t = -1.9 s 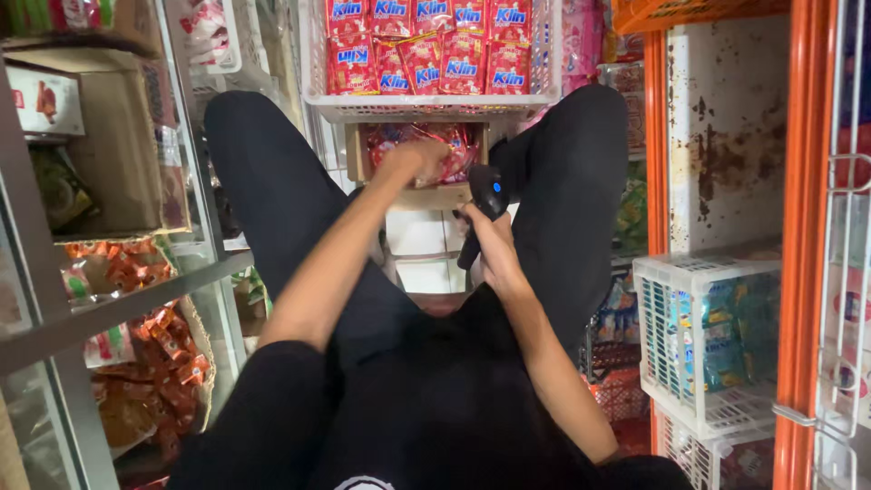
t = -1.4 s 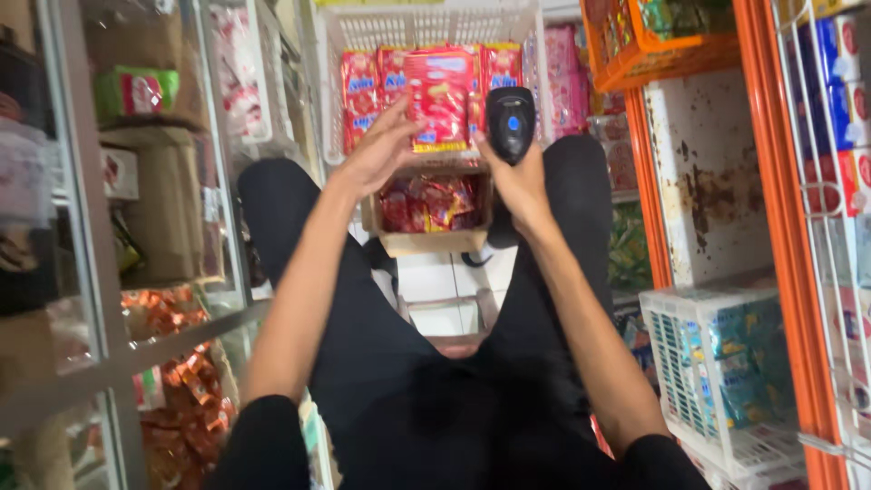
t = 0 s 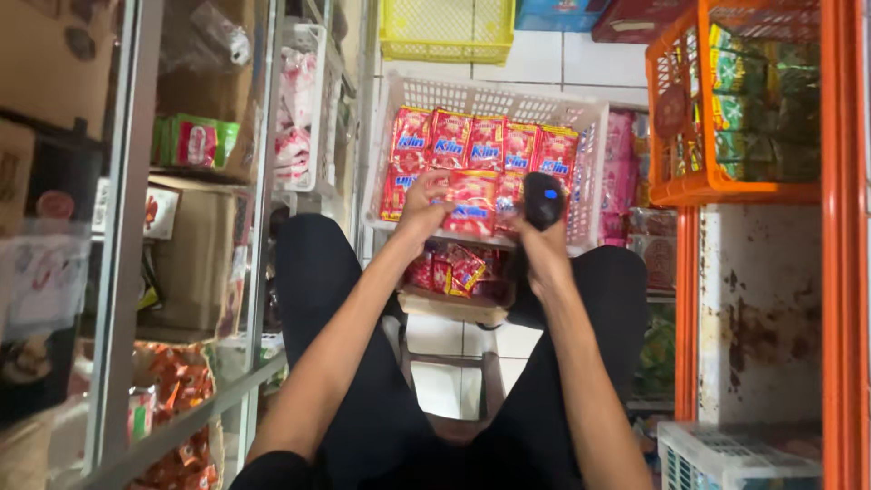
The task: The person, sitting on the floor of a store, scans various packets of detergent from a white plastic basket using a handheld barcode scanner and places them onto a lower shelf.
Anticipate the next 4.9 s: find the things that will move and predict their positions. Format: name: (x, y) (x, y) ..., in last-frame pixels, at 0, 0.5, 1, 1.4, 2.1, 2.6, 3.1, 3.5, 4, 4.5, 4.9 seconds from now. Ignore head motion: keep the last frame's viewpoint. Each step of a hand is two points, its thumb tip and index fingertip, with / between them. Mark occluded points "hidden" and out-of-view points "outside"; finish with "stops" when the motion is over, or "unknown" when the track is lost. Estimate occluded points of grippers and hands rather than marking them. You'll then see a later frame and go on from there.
black handheld barcode scanner: (540, 207) (571, 200) (567, 198) (557, 195) (567, 203) (563, 211) (498, 300) (494, 315) (483, 313) (545, 351) (548, 440)
red Klin detergent packet: (471, 203) (467, 199) (468, 198) (476, 203) (498, 212) (499, 208) (491, 194) stops
red Klin detergent packet: hidden hidden hidden hidden hidden hidden hidden hidden (442, 261) (481, 358) (443, 292)
left hand: (451, 208)/(447, 176) (414, 200)/(411, 175) (467, 219)/(460, 176) (467, 226)/(480, 186) (435, 220)/(449, 190) (461, 204)/(463, 182) (448, 249)/(445, 241) (432, 259)/(419, 254) (447, 255)/(442, 254) (461, 470)/(433, 394) (417, 320)/(418, 274)
right hand: (501, 218)/(512, 205) (544, 203)/(553, 186) (537, 204)/(541, 193) (525, 203)/(536, 196) (535, 212)/(548, 203) (536, 218)/(541, 212) (482, 302)/(480, 311) (475, 316)/(479, 319) (466, 314)/(466, 318) (492, 371)/(498, 342) (509, 453)/(515, 452)

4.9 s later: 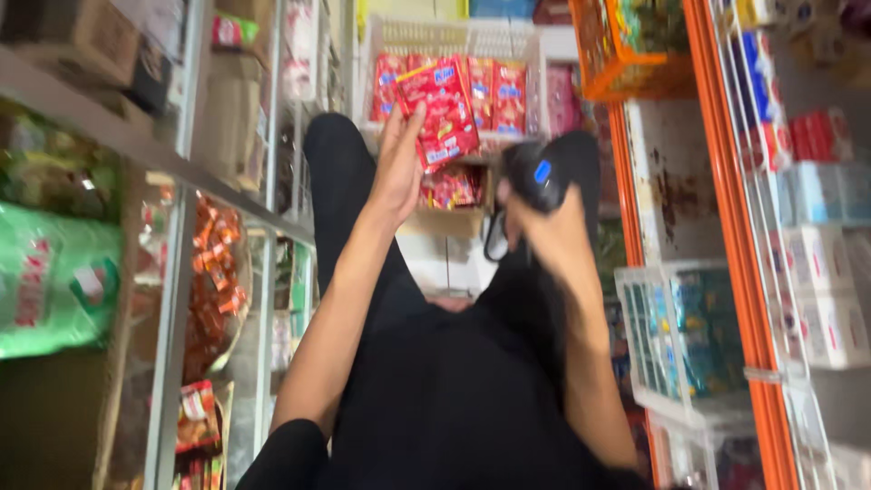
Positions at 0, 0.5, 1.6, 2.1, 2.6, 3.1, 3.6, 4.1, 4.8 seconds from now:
black handheld barcode scanner: (533, 180) (498, 129) (513, 5) (547, 51) (472, 176) (492, 158) (513, 136) (479, 129) (535, 92)
red Klin detergent packet: (438, 112) (440, 88) (407, 30) (386, 27) stops
red Klin detergent packet: hidden hidden hidden hidden hidden (470, 105) (446, 66) (450, 68) (496, 62)
left hand: (421, 112)/(417, 91) (434, 64)/(443, 63) (441, 55)/(415, 24) (476, 115)/(475, 116) (410, 176)/(417, 162) (468, 152)/(460, 140) (448, 91)/(450, 81) (457, 106)/(459, 101) (489, 136)/(505, 87)
right hand: (503, 195)/(507, 201) (465, 142)/(477, 134) (494, 22)/(499, 27) (520, 61)/(529, 59) (455, 182)/(460, 187) (469, 154)/(465, 154) (483, 134)/(495, 146) (452, 136)/(457, 143) (504, 97)/(510, 98)

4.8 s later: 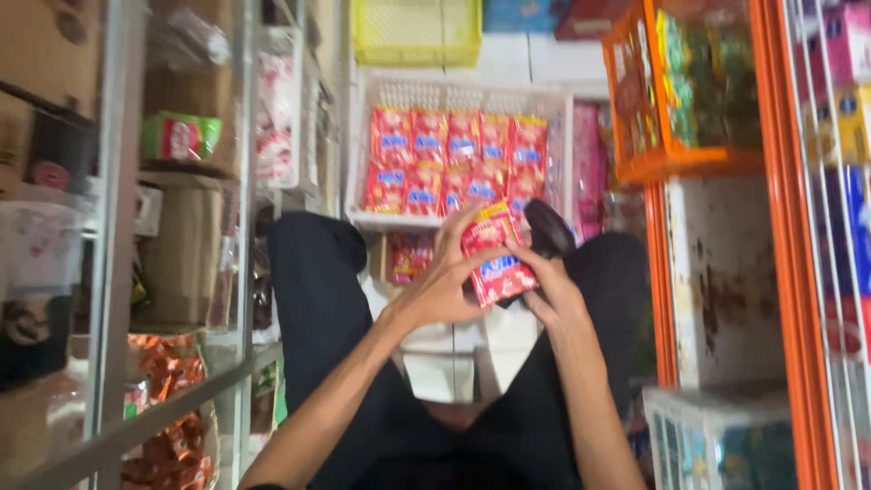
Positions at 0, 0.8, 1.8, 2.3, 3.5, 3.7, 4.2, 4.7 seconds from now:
black handheld barcode scanner: (546, 231) (531, 188) (574, 178) (568, 169) (553, 166) (549, 163) (485, 294) (506, 298)
red Klin detergent packet: (497, 253) (390, 207) (375, 183) stops
left hand: (494, 298)/(509, 255) (413, 212)/(413, 191) (463, 180)/(458, 154) (463, 180)/(467, 165) (468, 206)/(484, 181) (480, 187)/(471, 192) (430, 244)/(439, 234) (454, 266)/(456, 261)
right hand: (511, 241)/(518, 230) (506, 197)/(518, 183) (553, 182)/(555, 181) (547, 175)/(548, 176) (536, 168)/(535, 174) (527, 184)/(536, 194) (468, 304)/(469, 309) (494, 289)/(486, 285)

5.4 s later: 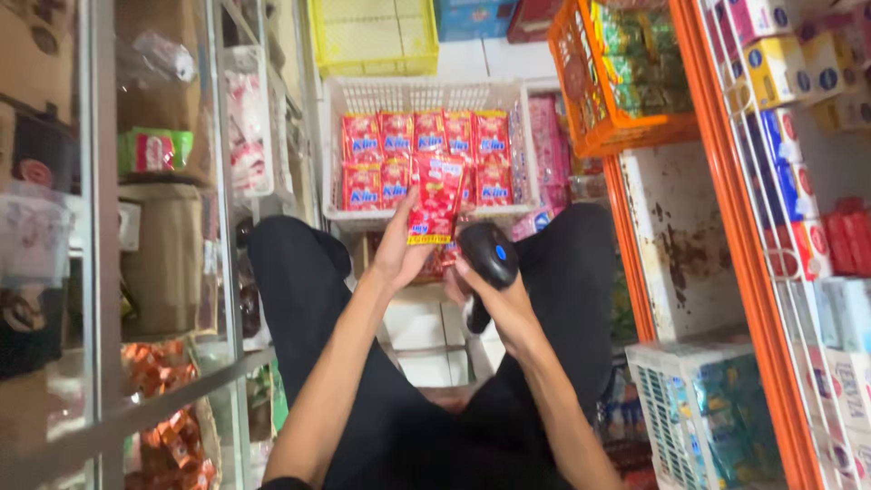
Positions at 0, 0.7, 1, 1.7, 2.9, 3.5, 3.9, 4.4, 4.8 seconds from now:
black handheld barcode scanner: (486, 260) (514, 255) (525, 255) (504, 199) (501, 181) (465, 280) (447, 288) (447, 276) (439, 279)
red Klin detergent packet: (435, 199) (444, 238) (479, 268) (474, 142) (447, 161) stops
red Klin detergent packet: hidden hidden hidden hidden hidden hidden (393, 247) (418, 198) (426, 197)
left hand: (415, 189)/(452, 187) (456, 241)/(474, 212) (479, 295)/(503, 264) (463, 144)/(435, 127) (409, 215)/(408, 211) (402, 259)/(387, 248) (404, 258)/(395, 249) (408, 217)/(414, 211) (418, 197)/(430, 203)
right hand: (461, 265)/(470, 246) (497, 253)/(490, 247) (500, 269)/(502, 251) (474, 212)/(479, 201) (484, 199)/(484, 202) (451, 291)/(456, 299) (432, 299)/(436, 304) (426, 286)/(433, 292) (418, 284)/(425, 290)

